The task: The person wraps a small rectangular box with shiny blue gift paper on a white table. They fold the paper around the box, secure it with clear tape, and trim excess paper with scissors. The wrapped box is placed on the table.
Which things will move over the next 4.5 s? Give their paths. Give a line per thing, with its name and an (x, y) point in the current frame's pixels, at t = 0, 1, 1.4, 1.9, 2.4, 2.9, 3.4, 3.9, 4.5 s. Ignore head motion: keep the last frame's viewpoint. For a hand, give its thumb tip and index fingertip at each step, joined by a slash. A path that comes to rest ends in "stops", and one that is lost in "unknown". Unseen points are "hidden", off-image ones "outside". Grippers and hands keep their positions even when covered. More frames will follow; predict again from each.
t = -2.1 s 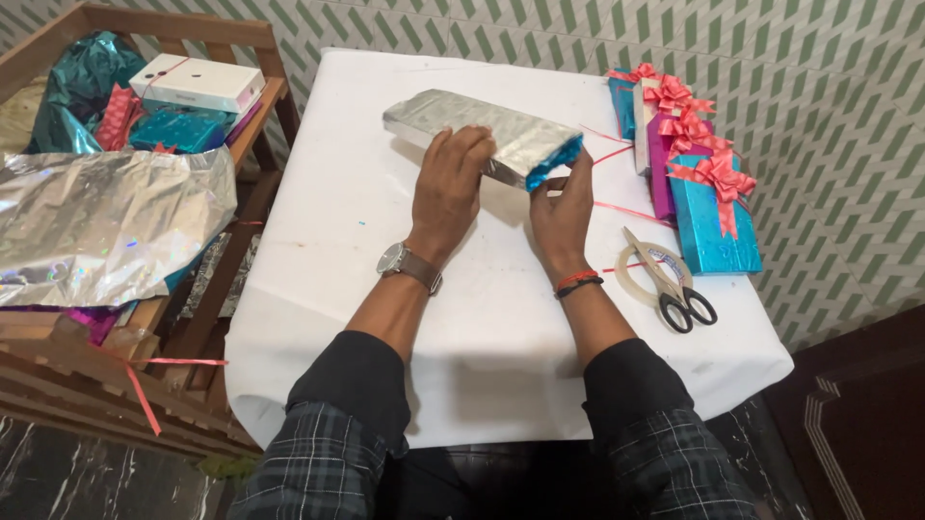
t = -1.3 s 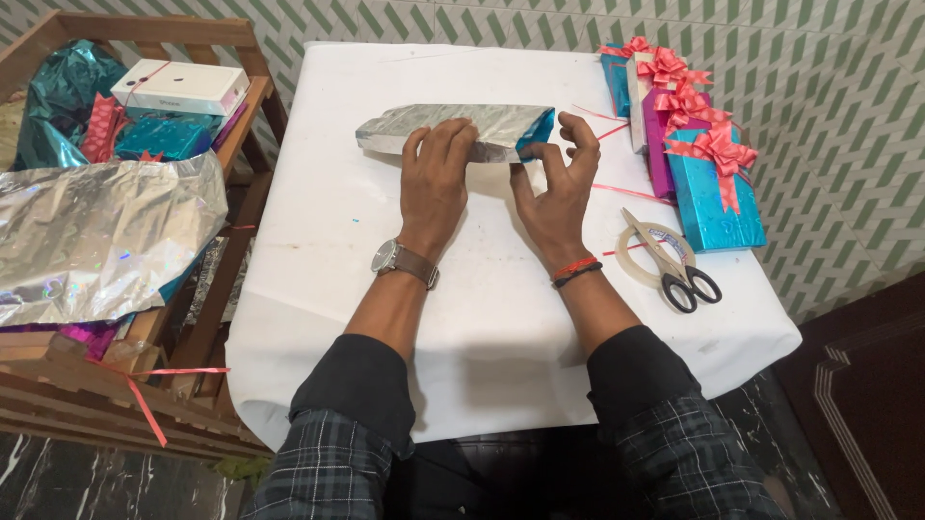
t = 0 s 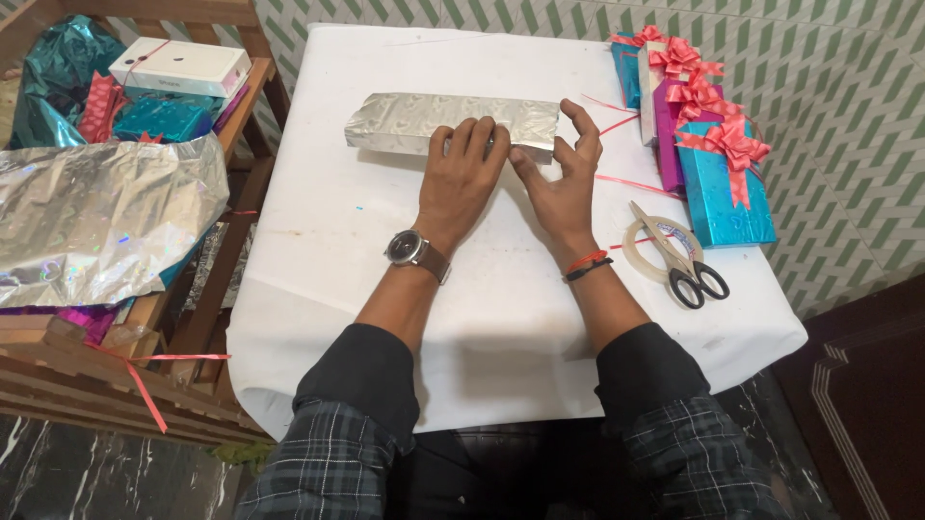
box wrapped in silver and blue foil paper: (455, 121) (457, 132) (462, 137) (467, 136) (466, 141) (468, 142) (495, 135) (542, 113) (515, 126)
left hand: (490, 153)/(499, 127) (493, 156)/(507, 120) (497, 158)/(510, 124) (496, 159)/(504, 126) (495, 159)/(517, 127) (497, 162)/(528, 138) (506, 153)/(527, 140) (513, 138)/(515, 104) (492, 141)/(484, 106)
right hand: (511, 156)/(524, 144) (515, 154)/(525, 140) (518, 151)/(523, 143) (521, 152)/(526, 144) (538, 142)/(539, 144) (550, 142)/(548, 142) (610, 128)/(586, 121) (560, 134)/(562, 112) (542, 143)/(562, 111)

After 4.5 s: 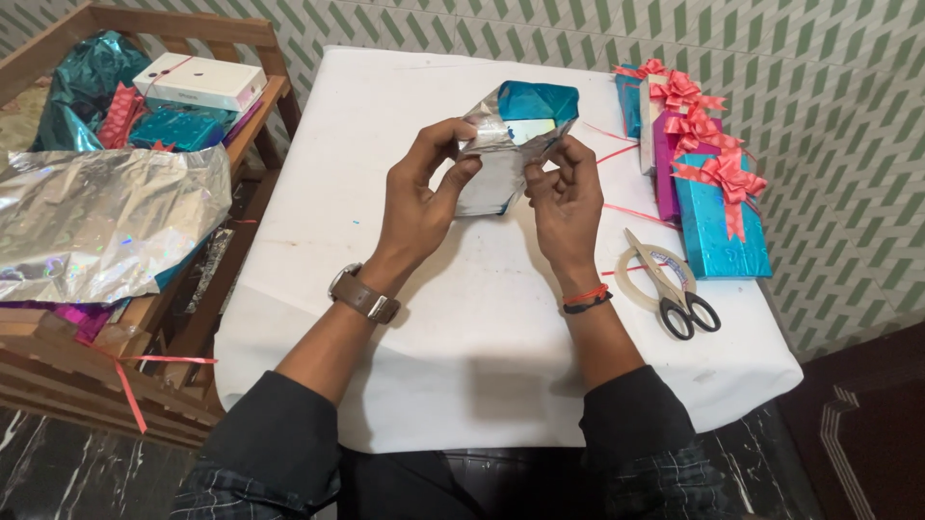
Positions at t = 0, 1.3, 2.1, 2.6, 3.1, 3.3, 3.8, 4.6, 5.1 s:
box wrapped in silver and blue foil paper: (503, 152) (520, 250) (527, 243) (527, 240) (521, 243) (521, 244) (522, 254) (522, 251) (513, 242)
left hand: (478, 165)/(471, 132) (494, 255)/(503, 236) (512, 241)/(516, 223) (511, 247)/(517, 219) (506, 242)/(516, 224) (506, 237)/(515, 223) (511, 249)/(519, 228) (508, 229)/(494, 181) (509, 204)/(515, 208)
right hand: (530, 168)/(551, 139) (566, 257)/(576, 227) (567, 255)/(563, 238) (568, 244)/(561, 225) (562, 240)/(558, 228) (565, 236)/(556, 227) (557, 248)/(552, 231) (555, 231)/(564, 197) (555, 204)/(546, 201)

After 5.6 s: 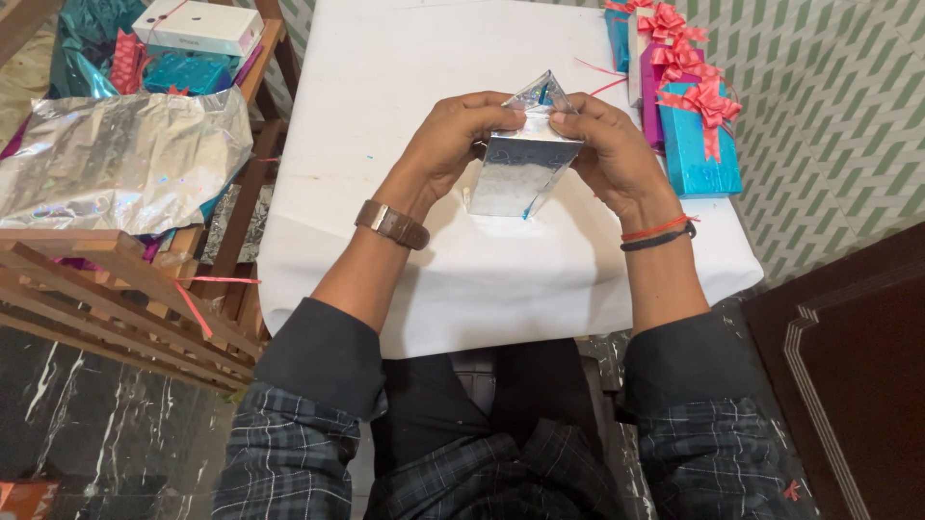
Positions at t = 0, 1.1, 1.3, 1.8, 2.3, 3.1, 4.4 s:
box wrapped in silver and blue foil paper: (523, 159) (522, 162) (524, 157) (522, 154) (525, 158) (533, 168) (593, 108)
left hand: (516, 117)/(526, 110) (523, 127)/(532, 107) (521, 125)/(529, 107) (513, 111)/(526, 107) (521, 108)/(533, 101) (548, 154)/(534, 125) (507, 118)/(511, 125)
right hand: (559, 116)/(547, 111) (566, 123)/(555, 108) (561, 132)/(548, 108) (560, 108)/(555, 106) (565, 109)/(557, 105) (590, 118)/(567, 120) (548, 166)/(552, 154)

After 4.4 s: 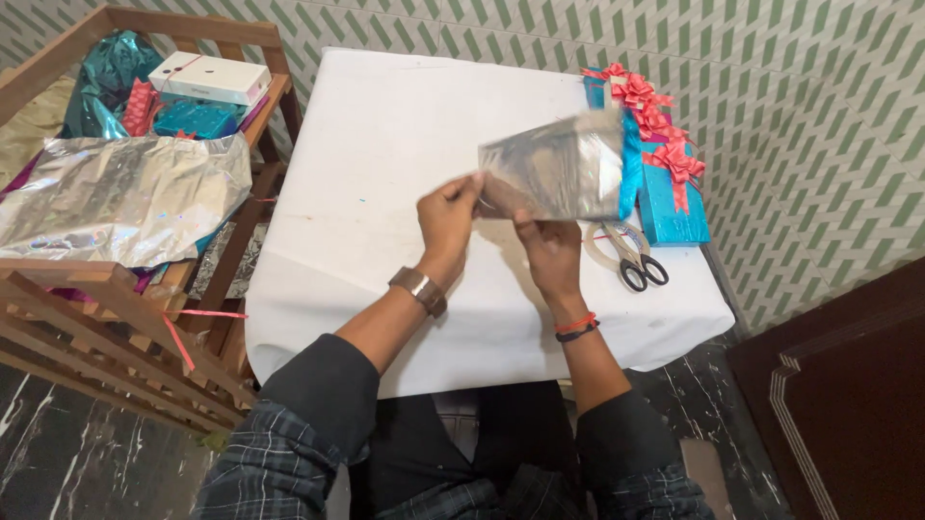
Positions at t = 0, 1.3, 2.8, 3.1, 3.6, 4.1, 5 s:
box wrapped in silver and blue foil paper: (556, 169) (502, 179) (498, 178) (502, 177) (506, 179) (509, 185) (498, 190)
left hand: (481, 177)/(485, 182) (485, 169)/(477, 150) (495, 184)/(476, 171) (498, 188)/(478, 173) (502, 190)/(484, 177) (501, 196)/(484, 181) (498, 192)/(475, 166)
right hand: (518, 219)/(523, 207) (519, 200)/(509, 188) (539, 99)/(522, 126) (542, 94)/(543, 130) (525, 105)/(561, 143) (506, 106)/(530, 137) (487, 159)/(514, 167)

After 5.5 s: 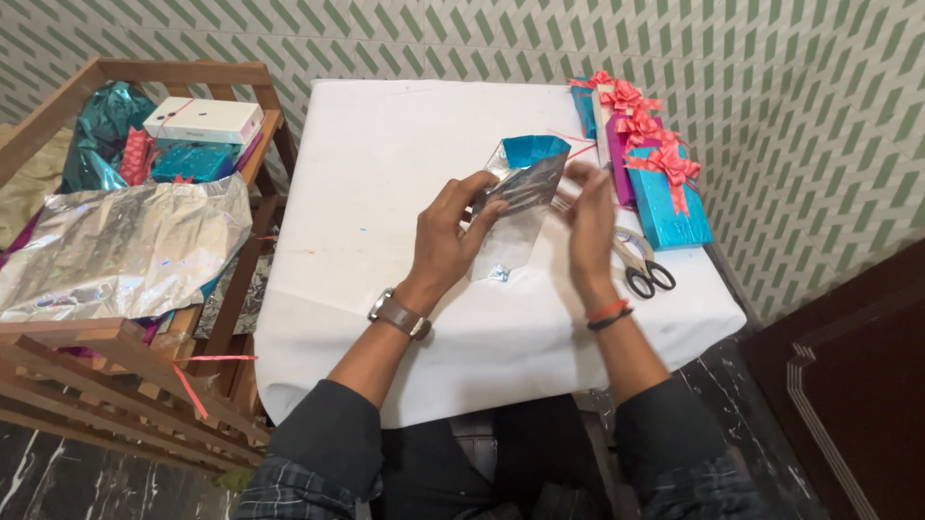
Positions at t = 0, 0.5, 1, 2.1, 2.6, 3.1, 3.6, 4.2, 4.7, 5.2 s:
box wrapped in silver and blue foil paper: (516, 207) (513, 213) (518, 214) (515, 220) (515, 217) (517, 213) (514, 217) (512, 217) (511, 217) (510, 234)
left hand: (505, 204)/(495, 177) (495, 198)/(497, 177) (500, 204)/(499, 186) (540, 148)/(542, 161) (515, 113)/(521, 116) (489, 201)/(481, 182) (496, 203)/(496, 183) (530, 161)/(556, 128) (530, 173)/(542, 170) (530, 213)/(538, 181)
right hand: (603, 172)/(574, 164) (545, 207)/(560, 178) (547, 208)/(559, 176) (549, 210)/(557, 184) (548, 210)/(555, 180) (553, 210)/(563, 181) (551, 210)/(555, 183) (549, 210)/(558, 187) (547, 212)/(553, 189) (548, 209)/(549, 189)

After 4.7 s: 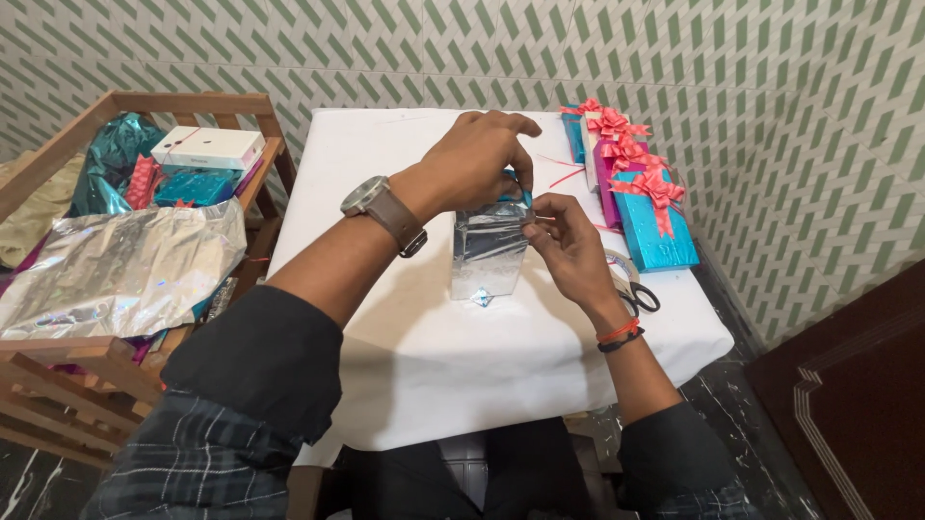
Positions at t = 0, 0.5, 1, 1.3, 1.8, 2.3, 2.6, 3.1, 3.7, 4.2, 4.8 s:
box wrapped in silver and blue foil paper: (491, 238) (490, 255) (487, 264) (490, 234) (490, 242) (489, 241) (480, 236) (471, 237) stops
left hand: (509, 195)/(520, 192) (508, 235)/(515, 202) (508, 224)/(515, 208) (480, 243)/(442, 179) (472, 232)/(473, 211) (470, 225)/(481, 213) (462, 220)/(471, 210) (454, 229)/(463, 219) (456, 227)/(463, 217) (455, 229)/(462, 216) (456, 216)/(465, 213)
right hand: (528, 233)/(534, 210) (528, 230)/(530, 210) (527, 230)/(524, 210) (533, 225)/(532, 210) (536, 226)/(532, 212) (529, 225)/(526, 211) (521, 227)/(515, 215) (507, 226)/(499, 218) (507, 221)/(499, 212) stops

